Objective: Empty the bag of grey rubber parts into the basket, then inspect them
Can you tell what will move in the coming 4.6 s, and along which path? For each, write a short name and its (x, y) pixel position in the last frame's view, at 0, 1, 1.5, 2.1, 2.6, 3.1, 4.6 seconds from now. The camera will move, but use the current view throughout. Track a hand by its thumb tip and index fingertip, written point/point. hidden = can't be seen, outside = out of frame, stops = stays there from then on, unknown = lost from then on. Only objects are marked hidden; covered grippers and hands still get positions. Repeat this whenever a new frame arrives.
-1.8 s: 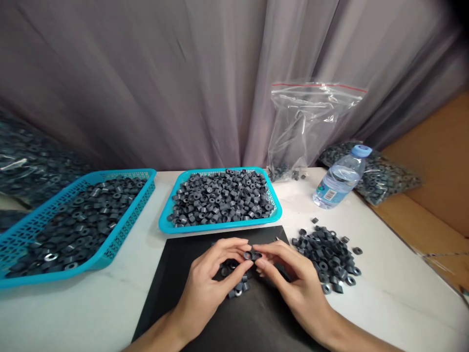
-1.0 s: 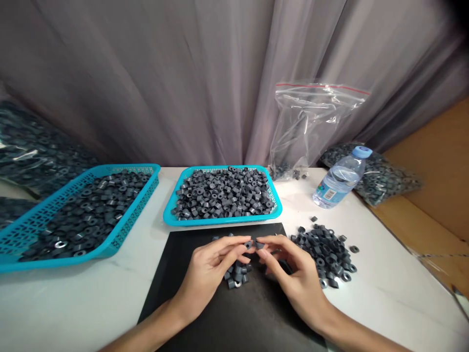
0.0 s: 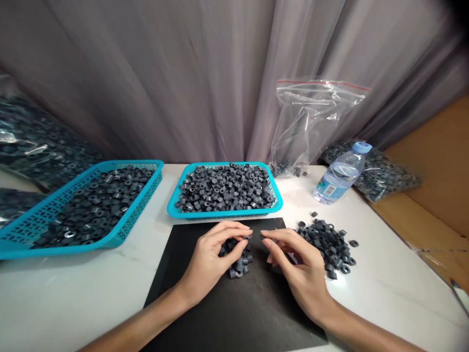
grey rubber ring: (264, 238) (260, 240) (259, 240) (257, 242) stops
left hand: (247, 242)/(253, 236) (250, 244)/(253, 236) (250, 245)/(250, 237) (250, 244)/(251, 236) (250, 244)/(254, 233) (251, 245)/(259, 231) (257, 252)/(259, 242)
right hand: (268, 244)/(261, 236) (261, 248)/(259, 242) (262, 248)/(261, 240) (265, 246)/(253, 237) (265, 248)/(253, 240) (264, 248)/(261, 238) (265, 252)/(259, 248)

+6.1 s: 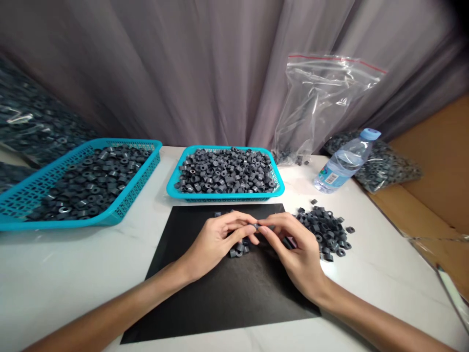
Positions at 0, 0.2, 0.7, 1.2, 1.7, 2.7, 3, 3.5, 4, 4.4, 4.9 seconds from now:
handful of grey rubber rings: hidden hidden hidden hidden hidden hidden hidden hidden (229, 241) (223, 224) (241, 246)
few grey rubber rings: hidden hidden hidden hidden hidden hidden hidden hidden (250, 238) (255, 240) (263, 236)
left hand: (254, 227)/(258, 224) (250, 220)/(252, 218) (243, 208)/(247, 212) (240, 206)/(251, 212) (250, 216)/(253, 212) (333, 42)/(328, 51) (341, 49)/(336, 52) (237, 257)/(235, 218) (230, 247)/(234, 238) (227, 226)/(233, 223) (246, 252)/(246, 240)
right hand: (263, 232)/(259, 229) (276, 214)/(275, 217) (322, 215)/(321, 214) (308, 202)/(311, 205) (295, 201)/(288, 200) (242, 252)/(246, 232) (245, 251)/(240, 230) (244, 248)/(243, 216) (247, 244)/(242, 239) (252, 240)/(247, 245) (258, 235)/(255, 236)

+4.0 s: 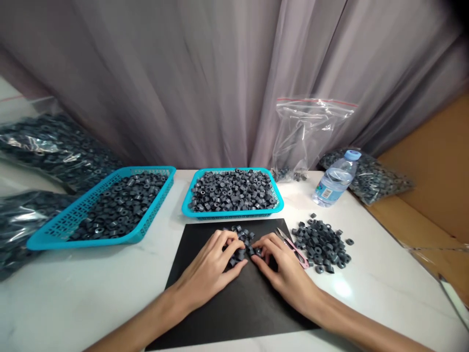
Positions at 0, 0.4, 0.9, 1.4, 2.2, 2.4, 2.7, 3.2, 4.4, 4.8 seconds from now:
handful of grey rubber rings: (239, 254) (233, 238) (250, 258) (250, 259) (249, 268) (249, 268) (247, 267) (243, 267) hidden hidden
few grey rubber rings: (257, 251) (262, 253) (269, 249) (268, 251) (264, 254) (263, 254) hidden hidden hidden hidden
left hand: (240, 259)/(243, 251) (237, 240)/(242, 237) (254, 263)/(254, 252) (255, 265)/(253, 253) (256, 272)/(257, 265) (257, 274)/(257, 268) (255, 272)/(254, 268) (259, 272)/(252, 265) (257, 268)/(260, 261) (261, 275)/(260, 254)
right hand: (255, 257)/(250, 252) (259, 253)/(255, 257) (264, 247)/(261, 249) (265, 251)/(259, 250) (262, 253)/(258, 253) (260, 257)/(252, 250) (259, 259)/(256, 261) (289, 229)/(294, 235) (272, 270)/(270, 264) (271, 263)/(268, 258)

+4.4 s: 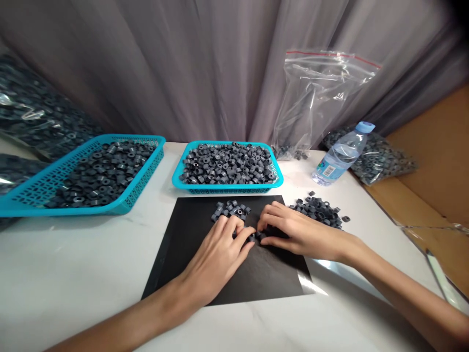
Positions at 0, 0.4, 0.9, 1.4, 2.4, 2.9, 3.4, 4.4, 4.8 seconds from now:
handful of grey rubber rings: hidden hidden hidden (240, 254) (249, 243) (251, 242) (251, 241) (252, 244) (245, 247)
left hand: (249, 241)/(252, 234) (252, 247)/(252, 228) (244, 236)/(250, 235) (241, 235)/(249, 242) (254, 238)/(256, 249) (253, 239)/(247, 252) (250, 234)/(255, 247) (253, 244)/(261, 243) (256, 246)/(263, 243)
right hand: (264, 243)/(262, 237) (263, 235)/(260, 232) (262, 236)/(257, 232) (260, 251)/(237, 246) (258, 246)/(251, 237) (255, 252)/(249, 241) (256, 245)/(250, 242) (279, 219)/(285, 217) (283, 214)/(279, 218)

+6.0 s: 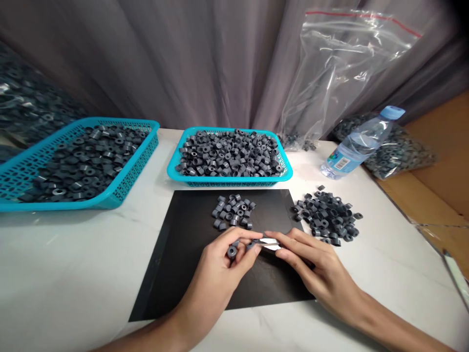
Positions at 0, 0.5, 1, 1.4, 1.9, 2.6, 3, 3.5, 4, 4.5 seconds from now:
pink thread snips: (273, 244) (270, 245) (270, 245) (271, 244) (271, 244) (272, 246) (272, 246) (274, 243) (273, 244) (280, 227)
left hand: (262, 245)/(262, 243) (262, 245)/(266, 244) (261, 245)/(268, 239) (260, 246)/(269, 236) (260, 245)/(258, 242) stops
right hand: (283, 253)/(265, 235) (281, 254)/(264, 234) (281, 254)/(264, 235) (281, 253)/(265, 235) (282, 253)/(266, 234) (282, 253)/(264, 234) (282, 253)/(264, 235) (284, 251)/(268, 234) (283, 252)/(266, 234) (287, 233)/(275, 220)

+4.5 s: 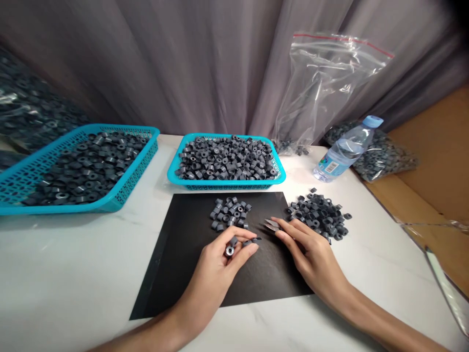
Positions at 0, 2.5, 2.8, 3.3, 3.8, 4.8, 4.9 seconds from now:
pink thread snips: (274, 227) hidden (261, 230) hidden hidden hidden hidden
left hand: (257, 243)/(255, 243) (358, 18)/(342, 41) (240, 189)/(240, 194) (231, 248)/(229, 202) (215, 211)/(219, 210) (237, 243)/(222, 235) (239, 246)/(226, 236)

